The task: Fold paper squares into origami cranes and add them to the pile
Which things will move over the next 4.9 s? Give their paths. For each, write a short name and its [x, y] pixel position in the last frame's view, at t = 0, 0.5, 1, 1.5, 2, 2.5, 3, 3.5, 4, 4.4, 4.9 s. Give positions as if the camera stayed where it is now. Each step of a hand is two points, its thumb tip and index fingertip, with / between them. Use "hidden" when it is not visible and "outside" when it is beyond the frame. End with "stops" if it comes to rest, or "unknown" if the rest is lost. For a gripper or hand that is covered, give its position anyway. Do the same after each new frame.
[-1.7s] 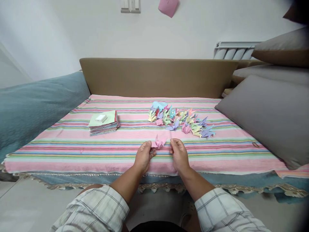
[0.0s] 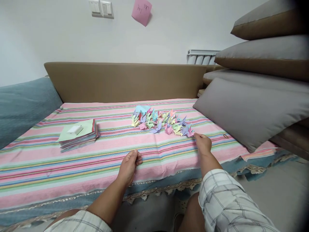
light green paper square: [79, 129] [79, 129] [79, 129] [79, 129] [82, 130] [81, 129] [80, 128] [80, 120] [85, 119] [88, 126] [83, 121]
small white eraser: [75, 129] [75, 129] [75, 129] hidden hidden hidden hidden [71, 121] hidden hidden hidden
left hand: [138, 150]/[139, 156] [138, 150]/[139, 156] [123, 143]/[125, 145] [85, 134]/[85, 132] [82, 141]/[82, 136] [79, 141]/[80, 136] [82, 137]/[81, 139] [77, 125]/[76, 128] [78, 123]/[78, 126] [83, 131]/[82, 132] [76, 123]/[76, 124]
right hand: [195, 133]/[194, 136] [199, 134]/[198, 133] [180, 135]/[180, 131] [161, 142]/[160, 141] [157, 146]/[155, 145] [155, 147]/[152, 147] [153, 148]/[150, 148] [153, 149]/[149, 148] [151, 150]/[148, 150] stops

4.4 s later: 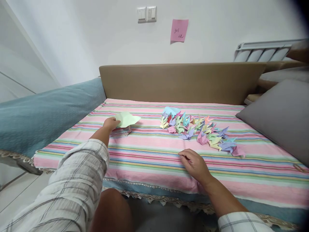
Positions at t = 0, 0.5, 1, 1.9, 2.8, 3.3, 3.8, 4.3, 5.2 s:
light green paper square: [126, 119] [124, 114] [138, 128] [171, 162] [168, 155] [168, 155] [168, 152] [167, 154] [167, 156]
left hand: [120, 122]/[120, 123] [117, 115]/[117, 116] unknown
right hand: [182, 156]/[178, 155] [182, 157]/[178, 156] [181, 159]/[178, 155] [184, 167]/[177, 160] [184, 159]/[184, 163] [184, 158]/[187, 163] [183, 158]/[187, 163] [177, 160]/[182, 157] [184, 162]/[182, 157]

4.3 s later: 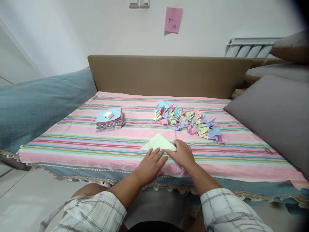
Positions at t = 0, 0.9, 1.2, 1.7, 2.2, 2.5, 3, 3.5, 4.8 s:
left hand: [163, 174]/[168, 158] [147, 150]/[147, 144] [145, 150]/[147, 146] [142, 148]/[145, 150] [144, 147]/[149, 144] [153, 160]/[156, 148] [148, 152]/[154, 147] [148, 153]/[153, 151] [143, 145]/[140, 148]
right hand: [168, 149]/[173, 147] [174, 151]/[173, 147] [175, 152]/[175, 149] [178, 153]/[171, 153] [170, 150]/[168, 146] [169, 149]/[166, 147] [167, 159]/[167, 148] [171, 155]/[166, 146] [174, 144]/[175, 147]

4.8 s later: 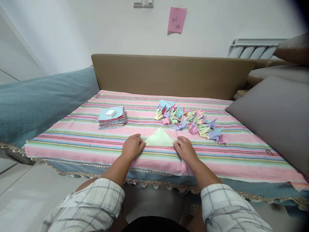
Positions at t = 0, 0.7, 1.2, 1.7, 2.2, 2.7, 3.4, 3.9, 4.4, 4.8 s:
light green paper square: [160, 139] [159, 139] [158, 139] [159, 140] [160, 140] [159, 148] [159, 144] [162, 144] [160, 145] [159, 145]
left hand: [144, 143]/[142, 146] [162, 166]/[165, 153] [159, 167]/[164, 152] [145, 156]/[147, 145] [142, 146]/[144, 143] [139, 147]/[144, 148] [165, 171]/[170, 157] [152, 150]/[153, 151] [145, 146]/[148, 149] [143, 147]/[148, 146]
right hand: [174, 143]/[175, 146] [172, 145]/[171, 140] [171, 150]/[167, 146] [177, 147]/[174, 144] [175, 147]/[174, 143] [180, 149]/[172, 149] [172, 146]/[169, 143] [173, 149]/[171, 143] [174, 154]/[168, 144] [176, 151]/[170, 145]

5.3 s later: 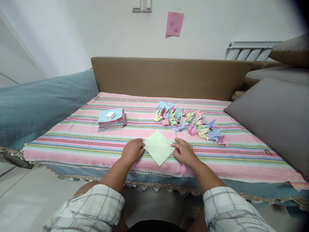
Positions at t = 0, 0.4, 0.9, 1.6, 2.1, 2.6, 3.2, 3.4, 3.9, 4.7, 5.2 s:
light green paper square: [158, 147] [158, 148] [158, 144] [158, 139] [159, 138] [158, 140] [159, 139] [159, 139] [159, 146] [158, 143] [161, 142]
left hand: [144, 148]/[146, 147] [143, 148]/[146, 147] [144, 147]/[144, 147] [144, 143]/[141, 144] [164, 160]/[163, 146] [151, 151]/[148, 148] [144, 146]/[144, 141] [143, 146]/[144, 143] [139, 148]/[144, 147] [144, 144]/[144, 146] [147, 138]/[142, 141]
right hand: [176, 152]/[171, 146] [172, 156]/[166, 146] [171, 149]/[169, 146] [172, 143]/[174, 145] [172, 144]/[172, 140] [172, 145]/[172, 141] [173, 146]/[171, 142] [173, 147]/[172, 142] [177, 149]/[170, 146] [175, 145]/[172, 144] [178, 137]/[178, 135]

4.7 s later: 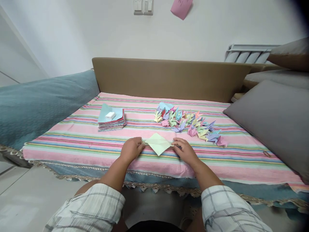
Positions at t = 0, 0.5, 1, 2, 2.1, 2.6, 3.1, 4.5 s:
left hand: [144, 145]/[143, 147] [147, 139]/[142, 142] [146, 139]/[144, 143] [155, 151]/[154, 145] [155, 155]/[156, 149] [154, 153]/[157, 154] [152, 154]/[156, 141] [155, 152]/[155, 145]
right hand: [174, 146]/[171, 145] [178, 138]/[178, 136] [162, 151]/[159, 146] [160, 148]/[159, 144] [162, 148]/[161, 145] [165, 149]/[164, 151] [160, 151]/[158, 148] unknown

